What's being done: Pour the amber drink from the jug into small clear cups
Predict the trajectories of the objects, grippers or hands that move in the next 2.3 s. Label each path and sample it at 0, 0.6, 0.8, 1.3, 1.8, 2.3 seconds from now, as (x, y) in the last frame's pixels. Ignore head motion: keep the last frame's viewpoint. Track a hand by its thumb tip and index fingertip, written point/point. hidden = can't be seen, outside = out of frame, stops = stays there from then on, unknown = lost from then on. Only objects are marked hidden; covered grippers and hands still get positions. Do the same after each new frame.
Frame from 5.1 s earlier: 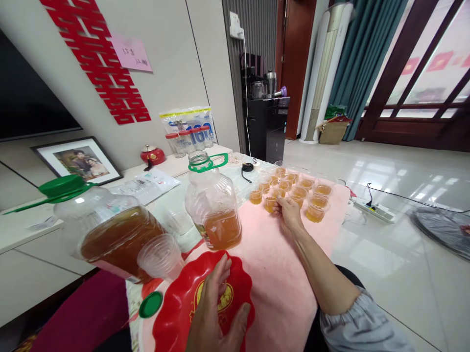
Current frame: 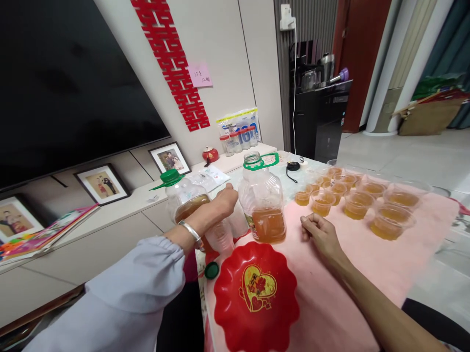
small clear plastic cup: hidden hidden hidden hidden (223, 200) (245, 268)
left hand: (240, 209)/(237, 201) (240, 219)/(234, 214) (239, 220)/(233, 215) (234, 214)/(228, 210) (211, 209)/(215, 210) (239, 274)/(238, 289)

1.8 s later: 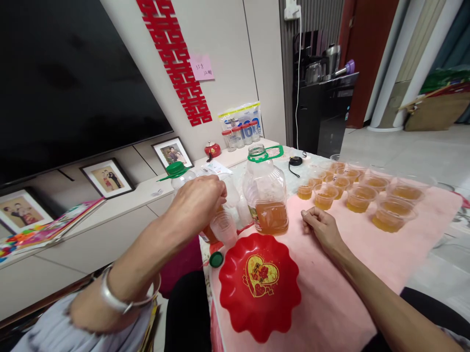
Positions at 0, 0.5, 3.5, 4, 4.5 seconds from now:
small clear plastic cup: (227, 193) (248, 257) (255, 265) stops
left hand: (216, 201)/(220, 202) (243, 263)/(242, 276) unknown
right hand: (300, 210)/(300, 216) (301, 210)/(300, 215) (299, 210)/(299, 216) (300, 210)/(299, 214) (281, 216)/(281, 190)

